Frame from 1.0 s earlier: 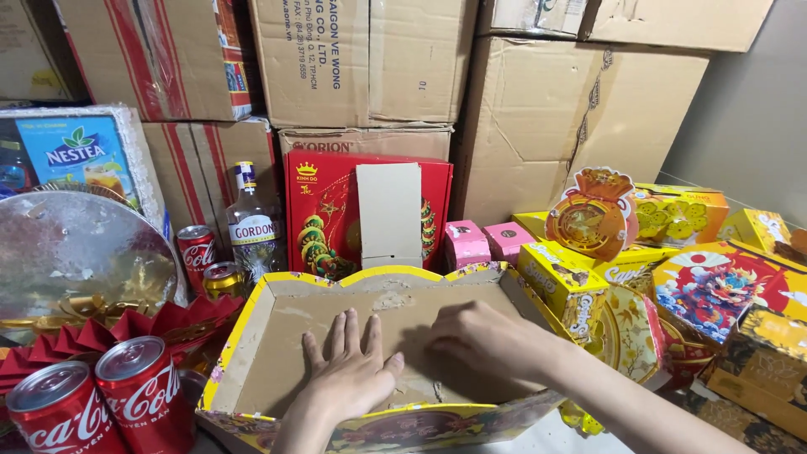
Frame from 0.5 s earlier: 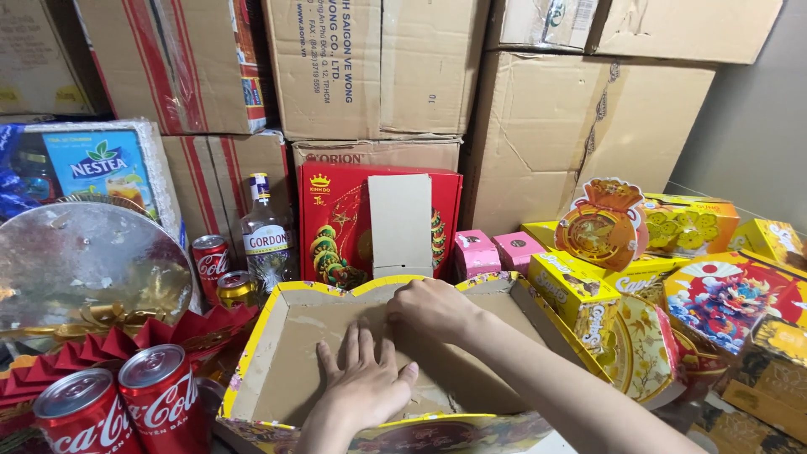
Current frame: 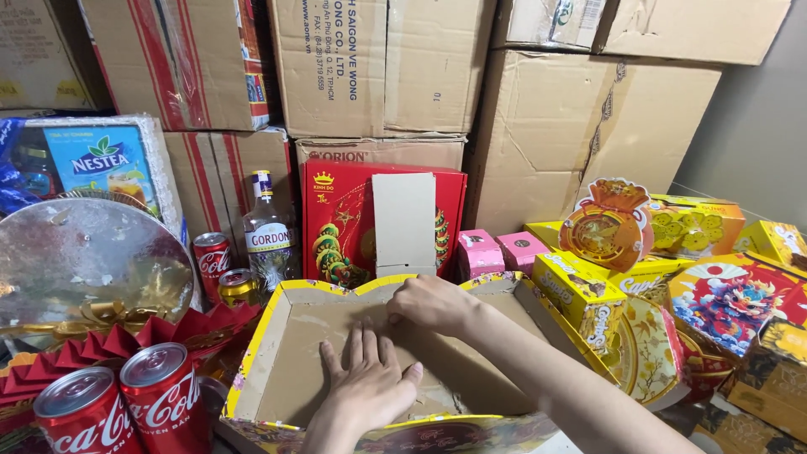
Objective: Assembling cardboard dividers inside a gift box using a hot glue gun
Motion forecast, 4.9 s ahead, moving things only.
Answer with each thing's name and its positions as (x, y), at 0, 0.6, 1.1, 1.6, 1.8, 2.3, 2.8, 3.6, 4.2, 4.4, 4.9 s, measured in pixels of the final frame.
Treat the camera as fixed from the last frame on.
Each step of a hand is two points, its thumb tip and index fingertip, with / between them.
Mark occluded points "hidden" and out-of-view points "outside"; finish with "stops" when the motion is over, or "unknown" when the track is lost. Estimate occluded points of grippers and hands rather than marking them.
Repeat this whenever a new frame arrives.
right hand: (395, 318)/(397, 320) (394, 317)/(413, 321) (395, 313)/(404, 317) (395, 316)/(412, 321) (399, 319)/(410, 323) (397, 313)/(393, 310) (400, 310)/(410, 315) (406, 306)/(399, 308) (406, 300)/(400, 302) (414, 296)/(404, 297) (417, 310)/(418, 313)

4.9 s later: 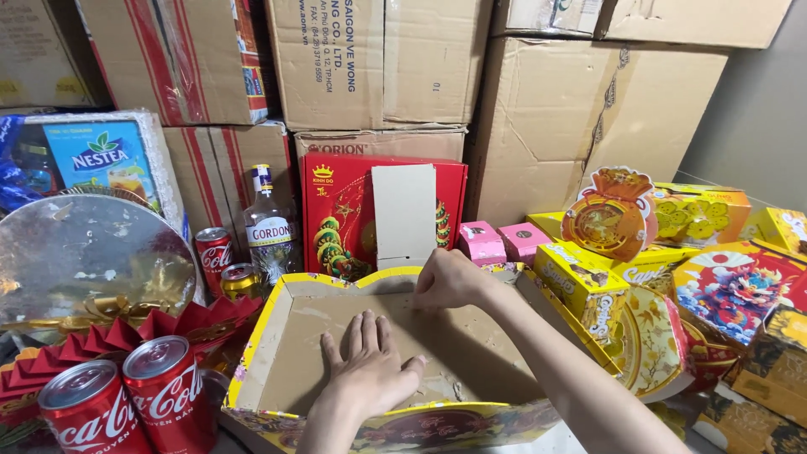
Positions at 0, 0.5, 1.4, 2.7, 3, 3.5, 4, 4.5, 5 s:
small scrap of dried glue and paper: (412, 303) (418, 308) outside hidden hidden hidden outside hidden hidden
left hand: (419, 355)/(379, 317) (417, 354)/(379, 318) (418, 362)/(379, 319) (441, 373)/(424, 324) (447, 375)/(424, 325) (453, 395)/(423, 323) (448, 400)/(420, 325) (448, 402)/(420, 329) (453, 385)/(420, 317)
right hand: (417, 302)/(419, 306) (433, 295)/(415, 304) outside/(188, 453) (494, 392)/(448, 326) (523, 381)/(489, 327) (520, 361)/(497, 332) (519, 379)/(480, 322) (525, 409)/(474, 326) (536, 341)/(516, 311)

